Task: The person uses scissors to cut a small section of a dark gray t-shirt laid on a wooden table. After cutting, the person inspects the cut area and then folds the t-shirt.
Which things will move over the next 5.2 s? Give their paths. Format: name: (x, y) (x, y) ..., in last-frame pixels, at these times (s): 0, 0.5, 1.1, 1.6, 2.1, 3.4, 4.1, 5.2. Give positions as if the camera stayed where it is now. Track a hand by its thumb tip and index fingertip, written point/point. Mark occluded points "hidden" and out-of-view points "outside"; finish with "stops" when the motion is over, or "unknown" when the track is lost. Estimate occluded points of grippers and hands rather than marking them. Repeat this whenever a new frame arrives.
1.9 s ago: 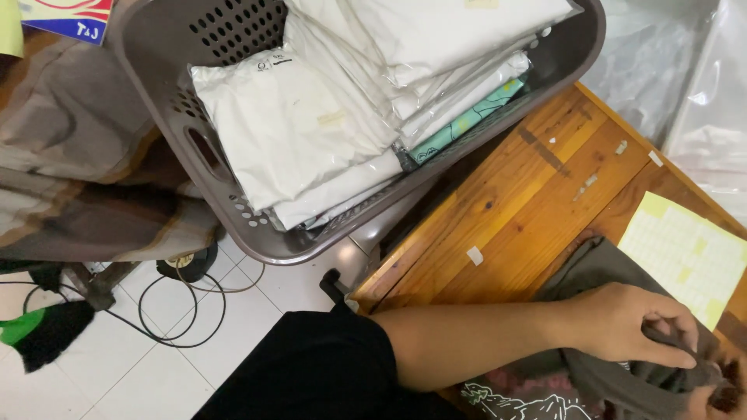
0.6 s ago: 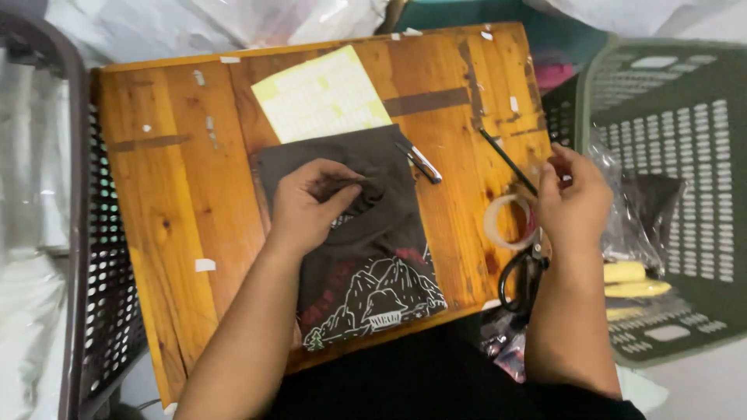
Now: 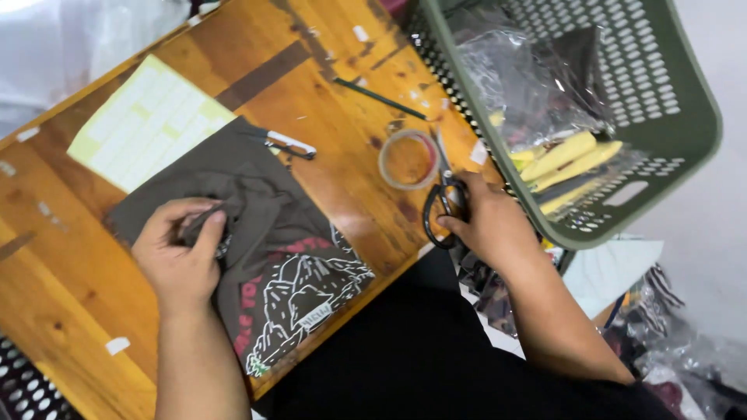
dark gray printed t-shirt: (247, 239) (232, 259) (207, 272) (184, 260) (187, 250) (193, 245) stops
large black-handled scissors: (448, 192) (517, 185) (239, 160) (295, 165) (335, 179) (339, 187) (340, 188) (346, 187)
left hand: (217, 211)/(206, 210) (200, 220)/(186, 216) (175, 224)/(160, 219) (189, 226)/(174, 224) (215, 233)/(205, 229) (235, 233)/(217, 229) stops
right hand: (442, 223)/(458, 176) (505, 211)/(516, 162) (233, 189)/(192, 140) (284, 194)/(250, 140) (318, 178)/(307, 157) (318, 185)/(309, 165) (321, 172)/(309, 167) (326, 207)/(313, 166)

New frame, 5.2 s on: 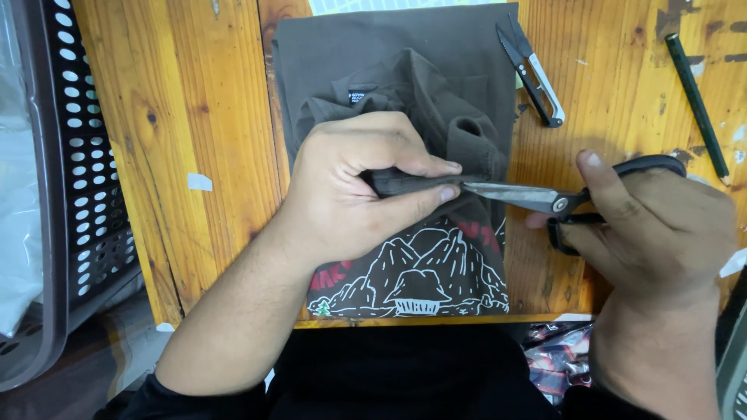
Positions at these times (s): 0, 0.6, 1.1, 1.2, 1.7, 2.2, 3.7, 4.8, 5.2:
large black-handled scissors: (573, 203) (563, 204) (558, 208) (555, 210) (553, 210) (563, 210) (617, 174) (583, 196) (568, 200)
left hand: (459, 188)/(453, 175) (459, 192)/(454, 178) (459, 199)/(456, 183) (460, 200)/(458, 184) (460, 202)/(457, 189) (459, 205)/(455, 189) (463, 182)/(473, 189) (467, 194)/(457, 169) (459, 181)/(458, 170)
right hand: (530, 208)/(584, 157) (519, 215)/(573, 156) (562, 184)/(567, 159) (568, 184)/(566, 160) (527, 219)/(563, 162) (546, 198)/(573, 154) (539, 199)/(625, 132) (581, 191)/(572, 159) (569, 181)/(562, 167)

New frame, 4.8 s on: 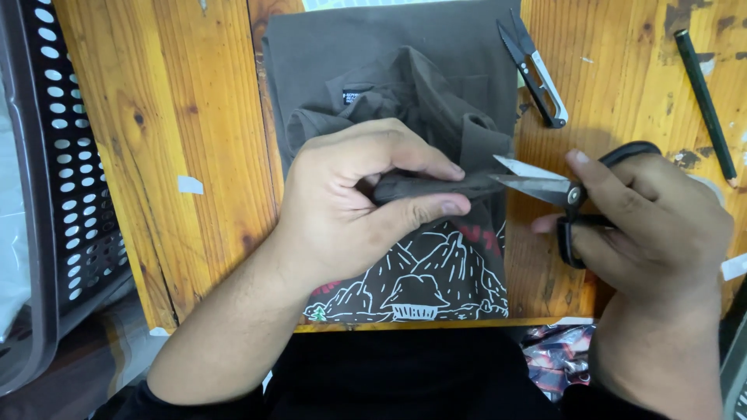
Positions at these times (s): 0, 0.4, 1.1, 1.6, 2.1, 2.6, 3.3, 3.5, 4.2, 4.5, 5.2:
large black-handled scissors: (586, 198) (570, 203) (561, 202) (562, 204) (559, 204) (560, 207) (557, 212) (564, 206) (558, 209) stops
left hand: (465, 202)/(455, 176) (458, 188)/(456, 176) (454, 187)/(450, 176) (455, 196)/(445, 188) (453, 195)/(443, 188) (453, 197)/(443, 190) (450, 196)/(444, 186) (452, 196)/(447, 186) (452, 204)/(446, 197) (456, 208)/(449, 201) (453, 212)/(446, 207)
right hand: (583, 192)/(575, 160) (571, 183)/(564, 169) (532, 203)/(553, 167) (526, 207)/(558, 171) (527, 206)/(555, 171) (530, 208)/(556, 171) (551, 200)/(554, 174) (533, 201)/(560, 169) (535, 199)/(552, 174) (527, 203)/(551, 175) (519, 207)/(549, 177)

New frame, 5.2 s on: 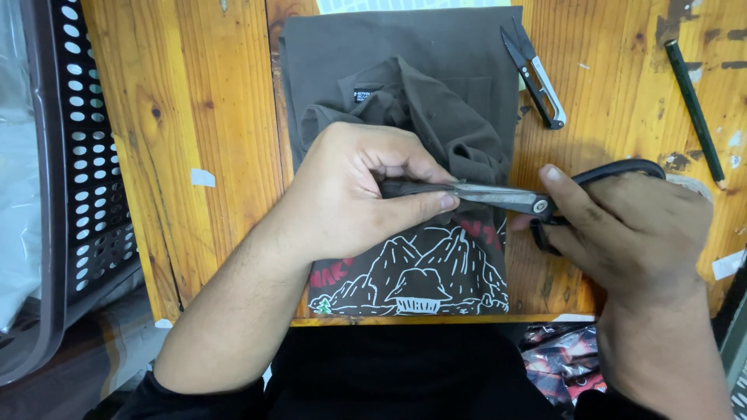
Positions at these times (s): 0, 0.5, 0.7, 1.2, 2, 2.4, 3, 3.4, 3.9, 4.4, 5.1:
dark gray printed t-shirt: (406, 175) (404, 175) (405, 176) (405, 177) (405, 178) (405, 179) (404, 177) (403, 190) (403, 205) (405, 200) (413, 174)
large black-handled scissors: (554, 207) (555, 206) (552, 205) (550, 207) (545, 207) (546, 207) (599, 176) (657, 103) (639, 36) (646, 25) (646, 25)
left hand: (459, 200)/(453, 195) (457, 200)/(451, 193) (459, 198)/(453, 192) (459, 203)/(454, 194) (456, 203)/(456, 196) (457, 204)/(456, 199) (460, 203)/(456, 195) (462, 199)/(457, 186) (450, 184)/(467, 201) (469, 227)/(476, 195) (481, 215)/(489, 186)
right hand: (519, 202)/(548, 174) (523, 213)/(548, 172) (519, 209)/(544, 171) (532, 196)/(544, 173) (521, 216)/(538, 172) (523, 209)/(540, 173) (537, 191)/(611, 133) (640, 138)/(693, 56) (610, 65)/(666, 48) (556, 112)/(579, 66) (491, 189)/(512, 135)

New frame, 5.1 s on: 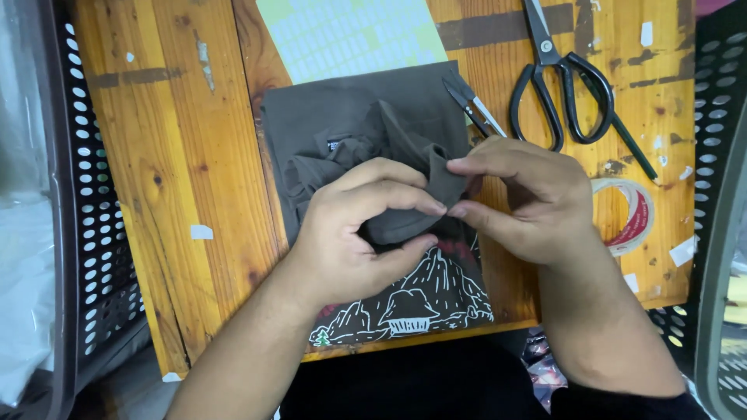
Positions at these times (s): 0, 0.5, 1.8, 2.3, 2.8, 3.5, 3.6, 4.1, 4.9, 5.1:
small black and silver thread snips: (476, 112) (476, 112) (476, 112) (476, 112) (476, 112) (477, 117) (481, 127) (511, 150) (466, 254) (451, 261)
left hand: (439, 234)/(437, 210) (437, 230)/(439, 200) (436, 224)/(434, 166) (432, 221)/(424, 164) (430, 225)/(423, 165) (429, 224)/(427, 174) (427, 221)/(430, 178) (417, 214)/(419, 185) (430, 215)/(426, 183) (429, 216)/(426, 180)
right hand: (448, 212)/(454, 167) (454, 202)/(461, 179) (450, 212)/(452, 207) (485, 154)/(483, 154) (494, 121)/(505, 103) (480, 140)/(488, 110) (482, 149)/(492, 111) (543, 161)/(511, 156) (466, 270)/(449, 250) (457, 275)/(439, 248)

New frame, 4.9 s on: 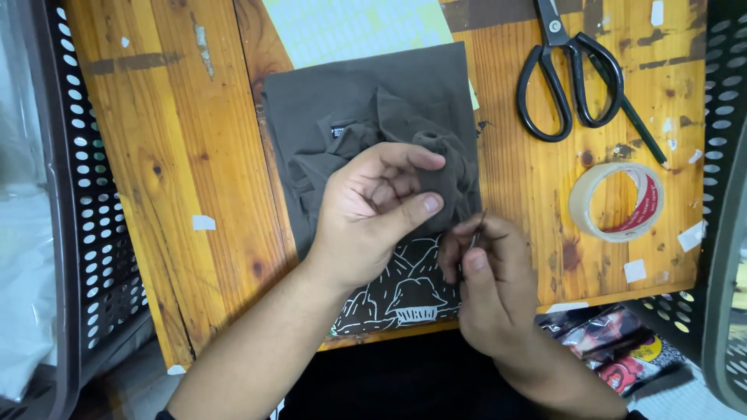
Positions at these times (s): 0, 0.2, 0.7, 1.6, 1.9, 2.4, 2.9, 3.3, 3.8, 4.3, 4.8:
small black and silver thread snips: (476, 239) (460, 247) (464, 238) (464, 235) (466, 234) (468, 234) (470, 235) stops
left hand: (439, 199)/(435, 166) (439, 200)/(435, 163) (446, 209)/(442, 174) (451, 210)/(443, 177) (451, 211)/(445, 178) (453, 212)/(446, 179) (452, 211)/(444, 182) (456, 213)/(447, 183) (455, 216)/(449, 186) stops
right hand: (477, 254)/(458, 235) (467, 261)/(447, 234) (467, 255)/(448, 238) (462, 252)/(450, 234) (464, 252)/(449, 236) (464, 251)/(452, 237) (467, 250)/(453, 240) (471, 253)/(454, 237) (470, 251)/(454, 244) (466, 254)/(455, 246) (470, 254)/(456, 250)

